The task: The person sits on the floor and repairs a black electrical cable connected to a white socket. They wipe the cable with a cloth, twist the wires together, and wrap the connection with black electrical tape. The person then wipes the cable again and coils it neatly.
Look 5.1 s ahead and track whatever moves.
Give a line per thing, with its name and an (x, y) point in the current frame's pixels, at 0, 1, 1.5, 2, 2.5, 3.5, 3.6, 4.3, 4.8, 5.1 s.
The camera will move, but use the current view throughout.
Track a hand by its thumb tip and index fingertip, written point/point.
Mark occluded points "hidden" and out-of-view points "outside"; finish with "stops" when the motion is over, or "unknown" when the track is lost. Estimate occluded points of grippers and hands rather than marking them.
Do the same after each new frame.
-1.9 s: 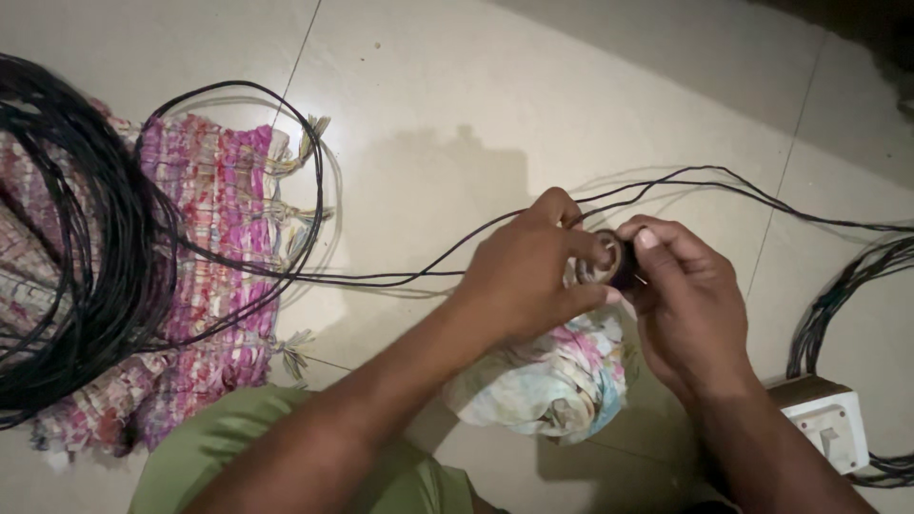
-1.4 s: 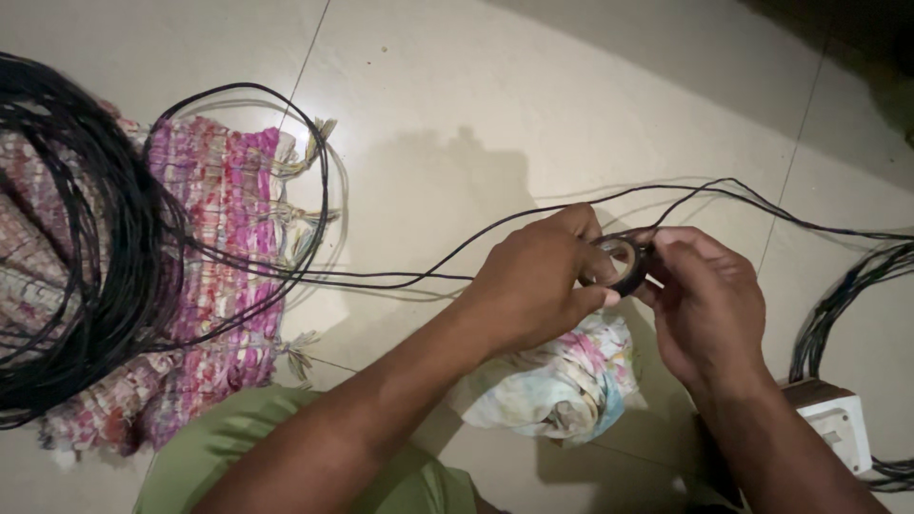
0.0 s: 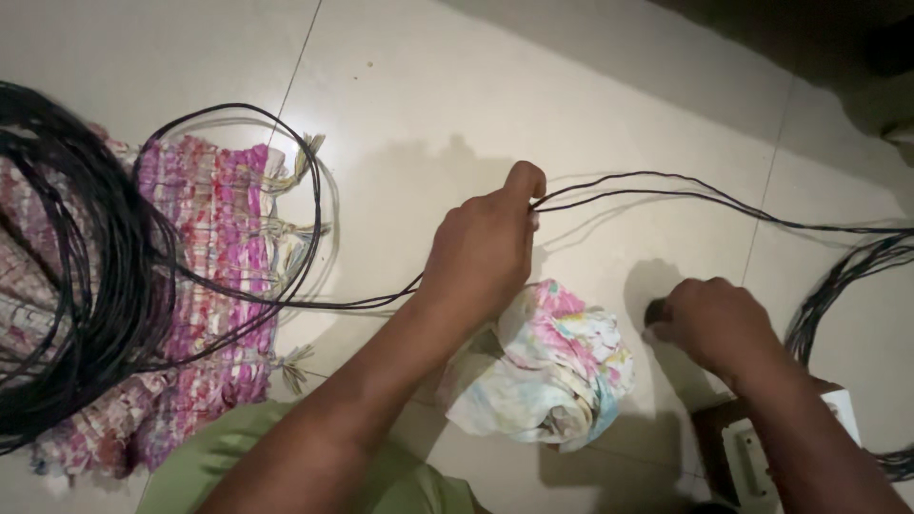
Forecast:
black electrical cable: (550, 201) (624, 231) (570, 253) (572, 249) (572, 250) (587, 247) (592, 242) (583, 250) (586, 243) (577, 244)
white floral cloth: (546, 366) (563, 268) (567, 266) (566, 263) (567, 282) (607, 258) (614, 259) (605, 282) (633, 261) (604, 265)
roll of black electrical tape: (657, 314) (660, 349) stops
left hand: (529, 218)/(532, 199) (536, 259)/(536, 264) (563, 253)/(571, 248) (566, 250)/(562, 258) (559, 259)/(569, 250) (557, 263)/(571, 257) (562, 262)/(579, 251) (543, 260)/(544, 262) (533, 260)/(536, 264) (551, 269)/(545, 259)
right hand: (651, 333)/(672, 322) (544, 319)/(580, 250) (577, 286)/(588, 228) (601, 275)/(599, 230) (585, 289)/(584, 241) (605, 263)/(609, 198) (616, 270)/(613, 200) (650, 270)/(630, 242) (662, 252)/(648, 213) (653, 251)/(633, 213)

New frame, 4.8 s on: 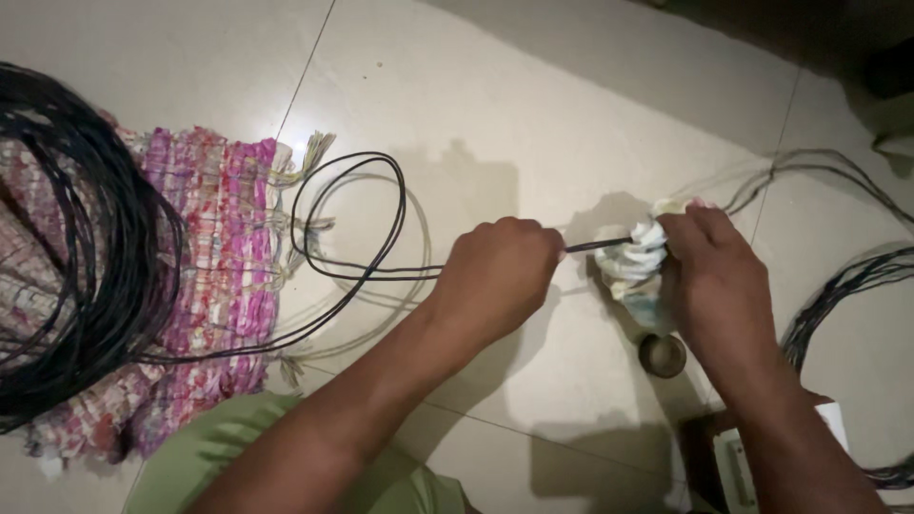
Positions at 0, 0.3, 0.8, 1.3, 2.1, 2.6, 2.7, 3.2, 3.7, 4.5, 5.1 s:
black electrical cable: (588, 247) (580, 248) (585, 249) (589, 253) (575, 252) (576, 245) (584, 231) (579, 255) (583, 272) (516, 239) (604, 255)
white floral cloth: (640, 267) (612, 270) (653, 264) (591, 315) (571, 314) (612, 298) (670, 260) (623, 285) (578, 337) (593, 356) (634, 304)
left hand: (536, 264)/(539, 268) (554, 272)/(548, 262) (544, 251)/(534, 259) (565, 268)/(562, 269) (562, 265)/(552, 272) (542, 251)/(539, 253) (525, 231)/(518, 240) (538, 257)/(532, 266) (552, 295)/(554, 290) (417, 126)/(435, 77) (584, 317)/(581, 262)
right hand: (664, 258)/(651, 219) (655, 257)/(636, 219) (674, 258)/(665, 222) (624, 289)/(613, 250) (604, 281)/(597, 248) (657, 267)/(646, 244) (693, 250)/(693, 220) (642, 258)/(641, 235) (595, 302)/(598, 280) (601, 307)/(619, 309) (650, 284)/(666, 269)

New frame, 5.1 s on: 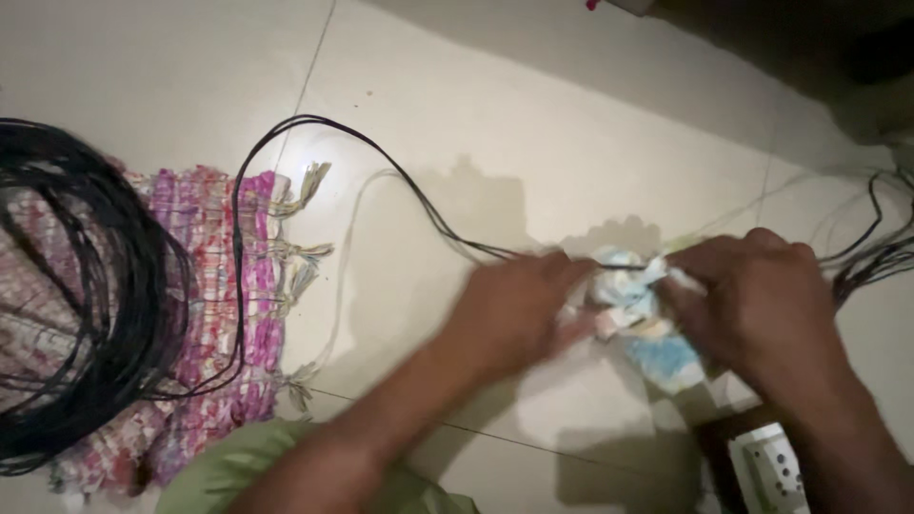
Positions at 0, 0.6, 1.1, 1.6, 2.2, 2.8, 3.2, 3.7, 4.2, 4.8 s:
black electrical cable: (607, 266) (495, 252) (661, 243) (690, 258) (471, 205) (662, 275) (634, 272) (609, 234) (612, 233) (590, 232)
white floral cloth: (640, 314) (615, 332) (570, 286) (596, 315) (594, 310) (543, 325) (528, 269) (489, 249) (479, 242) (472, 248)
left hand: (589, 328)/(584, 273) (600, 300)/(631, 242) (543, 254)/(533, 220) (602, 275)/(602, 237) (568, 285)/(555, 266) (553, 274)/(546, 247) (532, 241)/(536, 218) (486, 214)/(475, 211) (468, 215)/(444, 212) (465, 203)/(436, 207)
right hand: (655, 294)/(670, 278) (669, 273)/(666, 227) (731, 268)/(730, 263) (725, 257)/(720, 270) (698, 278)/(695, 283) (790, 221)/(793, 276) (692, 262)/(700, 266) (723, 250)/(732, 268) (827, 236)/(817, 252) (675, 284)/(675, 289)

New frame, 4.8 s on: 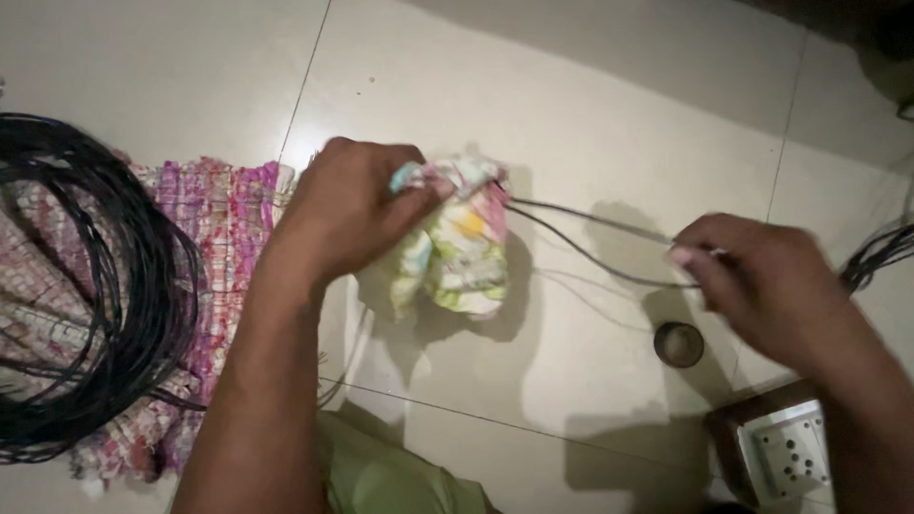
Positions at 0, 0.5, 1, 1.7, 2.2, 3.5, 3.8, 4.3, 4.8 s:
black electrical cable: (578, 213) (606, 251) (607, 225) (560, 210) (429, 233) (390, 193) (617, 209) (607, 219) (568, 301)
white floral cloth: (457, 236) (509, 244) (517, 236) (292, 146) (471, 251) (484, 246) (519, 210) (464, 251) (527, 264)
left hand: (446, 189)/(419, 196) (508, 226)/(515, 202) (520, 246)/(519, 217) (172, 74)/(168, 44) (608, 298)/(617, 250) (564, 273)/(566, 201) (510, 231)/(496, 215) (462, 240)/(456, 230) (506, 269)/(506, 247)
right hand: (670, 261)/(671, 267) (655, 273)/(652, 262) (695, 245)/(698, 235) (705, 242)/(707, 244) (626, 294)/(628, 285) (647, 292)/(645, 270) (755, 216)/(743, 217) (785, 216)/(787, 215) (577, 307)/(583, 284)

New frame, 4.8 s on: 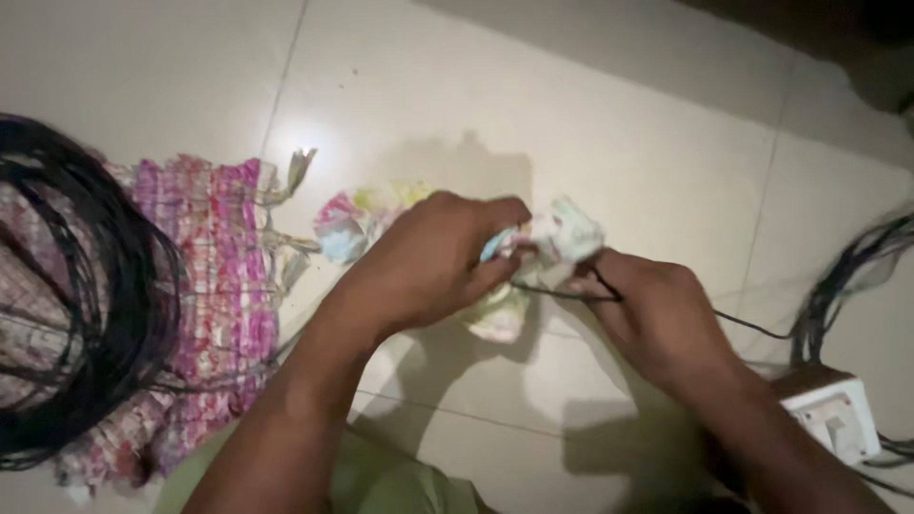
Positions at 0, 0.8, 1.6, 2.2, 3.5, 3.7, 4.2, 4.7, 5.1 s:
black electrical cable: (571, 296) (575, 211) (549, 218) (539, 175) (512, 198) (449, 254) (423, 264) (560, 235) (589, 226)
white floral cloth: (531, 257) (484, 265) (416, 274) (457, 270) (428, 241) (492, 251) (490, 258) (467, 241) (492, 211)
left hand: (509, 262)/(510, 240) (480, 254)/(481, 228) (414, 272)/(404, 246) (471, 223)/(457, 208) (406, 273)/(403, 245) (409, 273)/(415, 260) (426, 276)/(429, 267) (446, 277)/(442, 261) (480, 250)/(475, 250)
right hand: (581, 301)/(587, 279) (628, 240)/(659, 283) (693, 201)/(717, 222) (624, 230)/(652, 179) (476, 260)/(453, 213) (523, 239)/(513, 178) (529, 245)/(528, 196) (496, 252)/(483, 213) (503, 252)/(509, 208)

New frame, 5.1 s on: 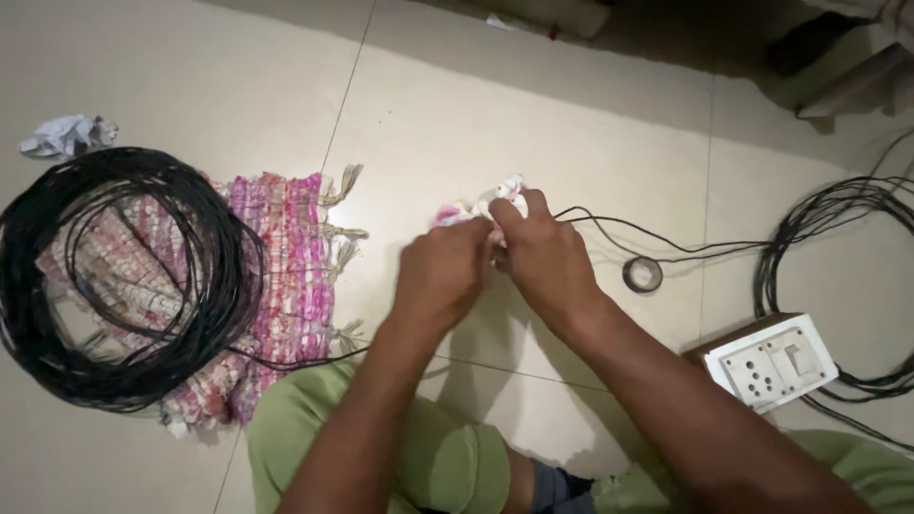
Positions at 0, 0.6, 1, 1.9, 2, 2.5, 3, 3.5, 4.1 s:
black electrical cable: (568, 214) (525, 196) (494, 189) (487, 180) (488, 180) (535, 208) (603, 216) (650, 187) (642, 163)
white floral cloth: (490, 211) (547, 206) (565, 212) (596, 206) (567, 208) (608, 198) (624, 183) (664, 196) (688, 193)
left hand: (482, 237)/(479, 241) (478, 222)/(475, 198) (428, 205)/(413, 185) (353, 211)/(345, 181) (408, 207)/(399, 158) (482, 222)/(474, 210) (539, 239)/(533, 238) (590, 209)/(587, 212) (616, 171)/(605, 174)
right hand: (502, 245)/(504, 208) (568, 225)/(575, 179) (583, 206)/(597, 171) (628, 201)/(639, 175) (595, 208)/(605, 174) (634, 216)/(637, 171) (674, 210)/(686, 157) (772, 171)/(768, 133) (810, 172)/(814, 159)

